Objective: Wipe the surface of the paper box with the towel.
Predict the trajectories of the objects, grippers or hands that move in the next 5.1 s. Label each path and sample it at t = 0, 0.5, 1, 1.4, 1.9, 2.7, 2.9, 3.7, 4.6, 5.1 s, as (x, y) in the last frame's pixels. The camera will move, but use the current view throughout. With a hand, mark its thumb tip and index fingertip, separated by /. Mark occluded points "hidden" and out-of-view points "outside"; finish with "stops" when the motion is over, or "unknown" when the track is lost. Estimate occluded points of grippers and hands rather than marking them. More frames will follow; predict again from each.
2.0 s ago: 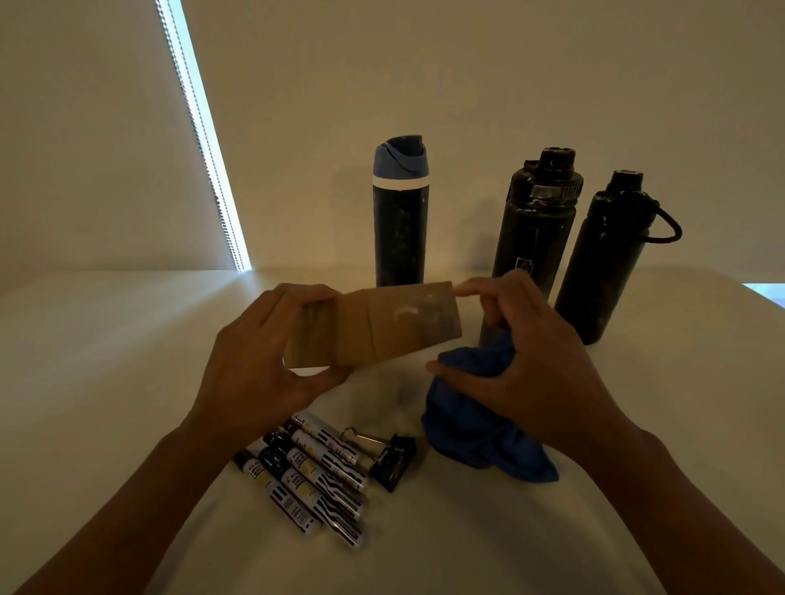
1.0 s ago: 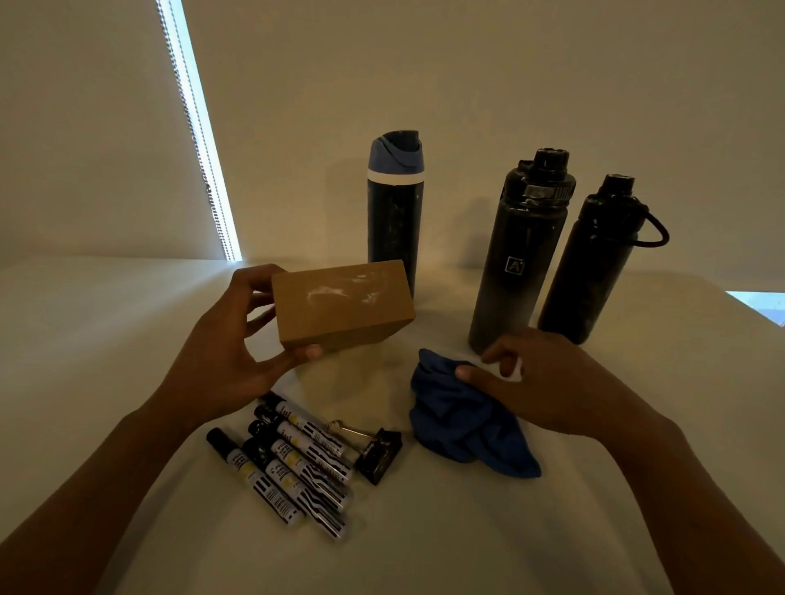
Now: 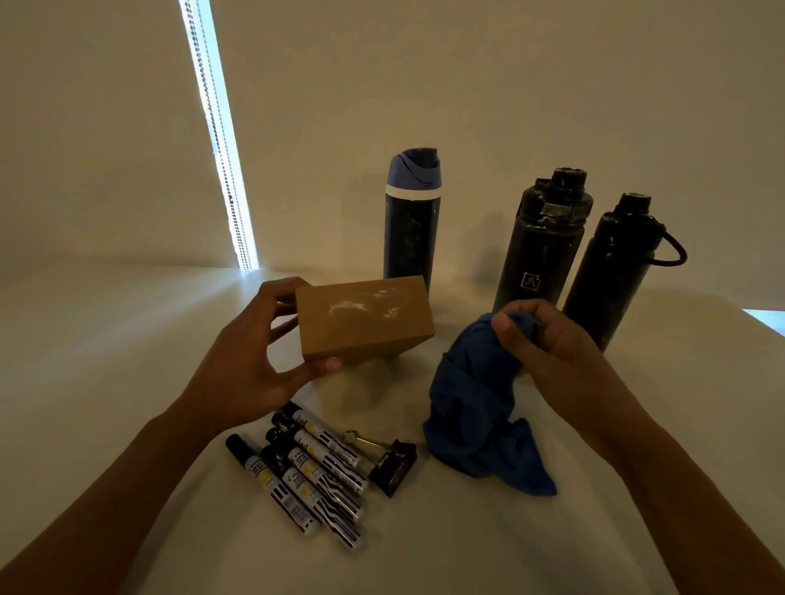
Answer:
brown cardboard box: (364, 320) (366, 321) (369, 322) (367, 323) (372, 324) (367, 321) (381, 324) (366, 325) (372, 326) (372, 327)
blue towel: (480, 407) (467, 396) (467, 431) (472, 411) (457, 401) (463, 413) (469, 405) (455, 409) (442, 412) (435, 414)
left hand: (337, 369)/(315, 290) (334, 369)/(315, 287) (335, 369)/(318, 289) (334, 370)/(317, 290) (336, 368)/(322, 287) (332, 364)/(319, 290) (345, 372)/(336, 296) (331, 364)/(320, 289) stops
right hand: (499, 316)/(495, 319) (487, 316)/(472, 304) (461, 376)/(499, 422) (493, 310)/(478, 321) (464, 346)/(458, 303) (451, 355)/(445, 325) (465, 340)/(459, 304) (452, 342)/(441, 308) unknown

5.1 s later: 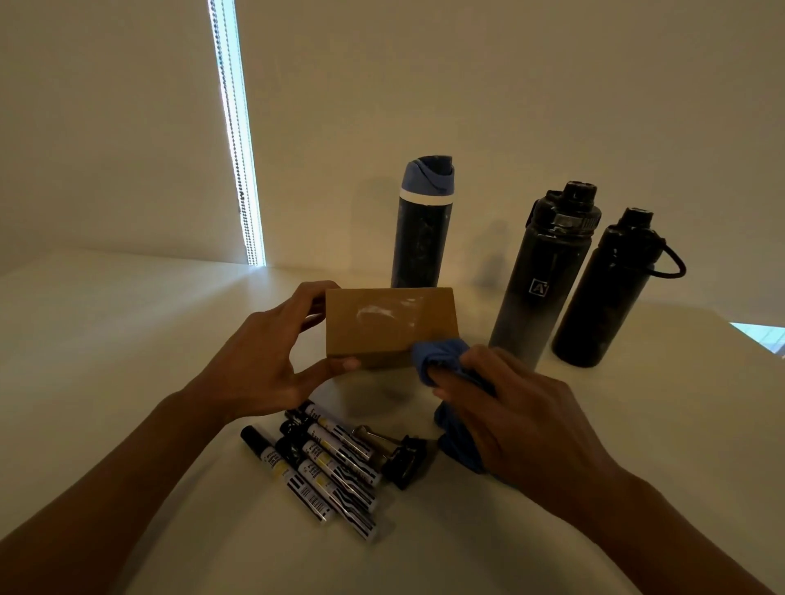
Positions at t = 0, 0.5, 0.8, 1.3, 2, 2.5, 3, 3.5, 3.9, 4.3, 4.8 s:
blue towel: (451, 411) (467, 403) (450, 410) (470, 404) (443, 375) (457, 410) (440, 366) (462, 420) (429, 383) (456, 416) (446, 414)
right hand: (455, 418)/(442, 366) (452, 337)/(445, 303) (439, 377)/(424, 346) (465, 335)/(462, 310) (456, 416)/(431, 380) (424, 333)/(427, 301) (453, 419)/(438, 383) (414, 333)/(410, 302) (452, 441)/(417, 396) (428, 334)/(424, 296) (443, 378)/(426, 350)

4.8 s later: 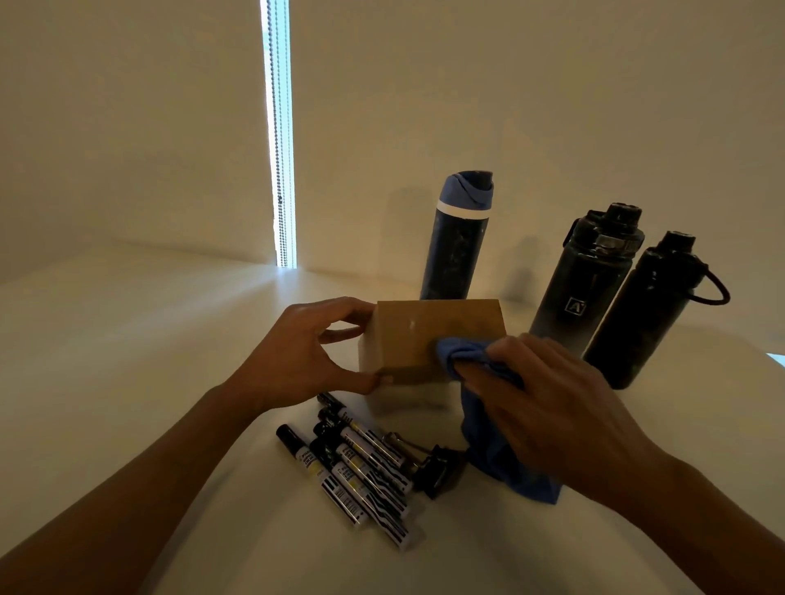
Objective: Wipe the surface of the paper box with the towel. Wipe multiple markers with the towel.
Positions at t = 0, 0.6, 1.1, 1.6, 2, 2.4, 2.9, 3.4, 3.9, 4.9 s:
brown cardboard box: (426, 337) (430, 338) (397, 346) (403, 365) (438, 338) (432, 334) (426, 343) (441, 351) (350, 290) (317, 345)
blue towel: (485, 427) (452, 370) (487, 452) (489, 456) (489, 461) (542, 433) (534, 419) (537, 422) (527, 426) (525, 430)
left hand: (383, 379)/(382, 313) (383, 380)/(382, 317) (386, 379)/(385, 312) (384, 380)/(389, 318) (381, 379)/(383, 312) (381, 378)/(380, 310) (380, 386)/(391, 312) (383, 376)/(382, 302) (320, 335)/(301, 266) (285, 344)/(263, 300)
right hand: (482, 391)/(468, 362) (456, 409)/(451, 373) (411, 357)/(413, 302) (413, 371)/(391, 331) (466, 432)/(428, 394) (514, 391)/(523, 347) (478, 398)/(505, 329) (489, 395)/(521, 327) (499, 384)/(514, 352) (376, 375)/(393, 331)

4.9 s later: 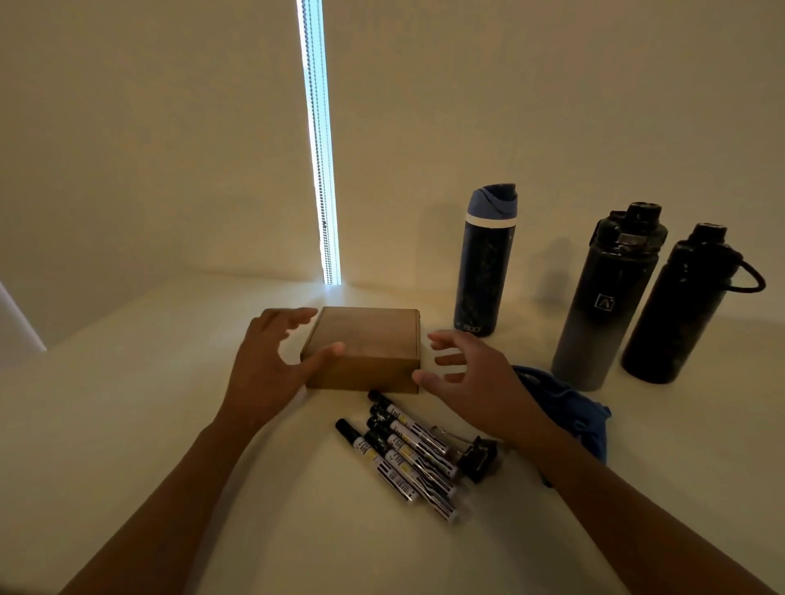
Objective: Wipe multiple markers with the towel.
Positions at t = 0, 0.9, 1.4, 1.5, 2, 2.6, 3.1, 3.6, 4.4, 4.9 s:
brown cardboard box: (364, 348) (330, 327) stops
black-capped white marker: (408, 422) (408, 422) (408, 422) (408, 422) (408, 422) (407, 423) (409, 401) (467, 322) (446, 330) (447, 336)
left hand: (338, 349)/(317, 312) (273, 324)/(278, 325) (302, 324)/(299, 307) (322, 330)/(320, 315) (420, 367)/(426, 354) (384, 372)/(388, 369) (374, 329)/(382, 331) (465, 343)/(465, 341) (446, 339)/(443, 339) (448, 346)/(444, 347)
right hand: (417, 372)/(431, 334) (375, 341)/(382, 320) (412, 346)/(413, 335) (428, 344)/(431, 334) (512, 377)/(509, 366) (423, 433)/(426, 425) (424, 415)/(434, 410) (482, 355)/(484, 355) (497, 362)/(499, 352) (536, 414)/(577, 399)

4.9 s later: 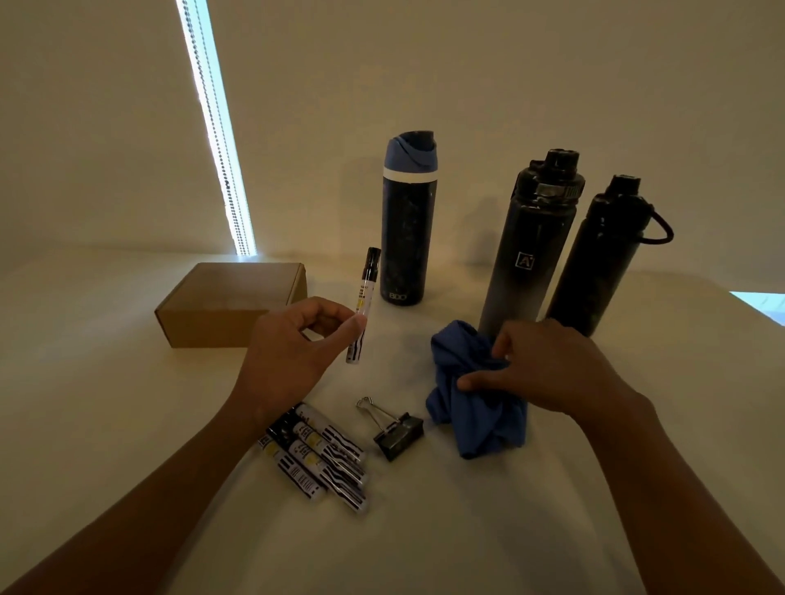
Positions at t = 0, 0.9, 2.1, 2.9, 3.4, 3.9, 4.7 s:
blue towel: (476, 393) (474, 397) (429, 363) (434, 376) (440, 375) (437, 375) (434, 372)
black-capped white marker: (363, 305) (367, 305) (382, 319) (385, 331) (385, 327) (381, 328) (378, 334)
left hand: (359, 317)/(356, 318) (359, 318)/(354, 317) (366, 329)/(370, 329) (372, 336)/(371, 327) (372, 335)/(373, 330) (370, 337)/(368, 326) (375, 341)/(368, 330)
right hand: (456, 383)/(499, 363) (460, 361)/(493, 379) (442, 300)/(421, 307) (433, 321)/(440, 321) (448, 318)/(437, 319) (450, 317)/(445, 325) (446, 312)/(437, 325)

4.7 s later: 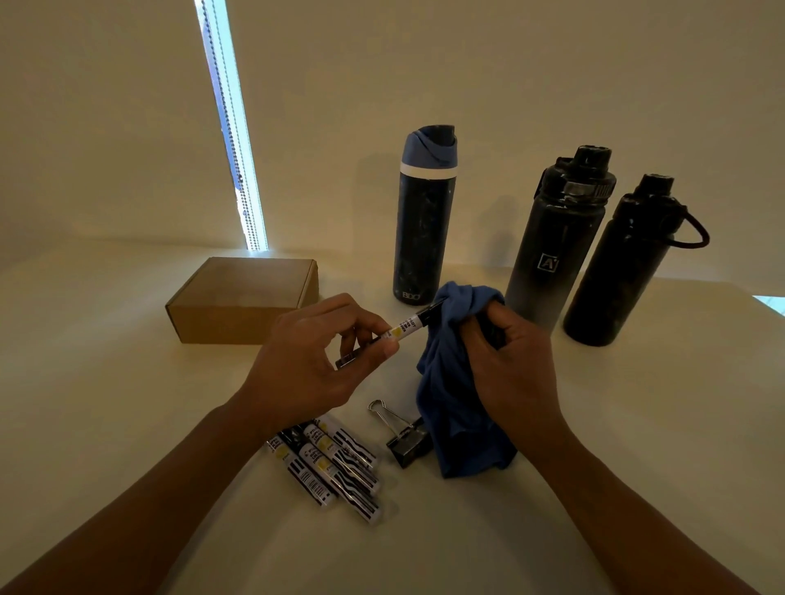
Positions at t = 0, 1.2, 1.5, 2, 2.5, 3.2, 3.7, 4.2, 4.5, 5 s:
blue towel: (457, 382) (455, 383) (455, 383) (454, 385) (458, 379) (459, 375) (466, 342) (449, 343) (443, 344) (456, 348)
black-capped white marker: (391, 335) (387, 333) (387, 333) (387, 336) (398, 330) (399, 327) (410, 271) (413, 270) (420, 277) (420, 297)
left hand: (391, 343)/(384, 332) (393, 344)/(382, 323) (391, 345)/(381, 323) (391, 347)/(381, 327) (388, 343)/(384, 334) (394, 338)/(379, 320) (427, 360)/(409, 326) (407, 346)/(406, 327) (403, 344)/(384, 336) (369, 302)/(370, 289)
right hand: (465, 315)/(456, 329) (466, 316)/(461, 313) (465, 318)/(461, 317) (452, 323)/(455, 317) (462, 320)/(464, 306) (459, 309)/(465, 298) (483, 279)/(486, 271) (484, 280)/(491, 268) (492, 285)/(496, 283) (491, 295)/(487, 293)

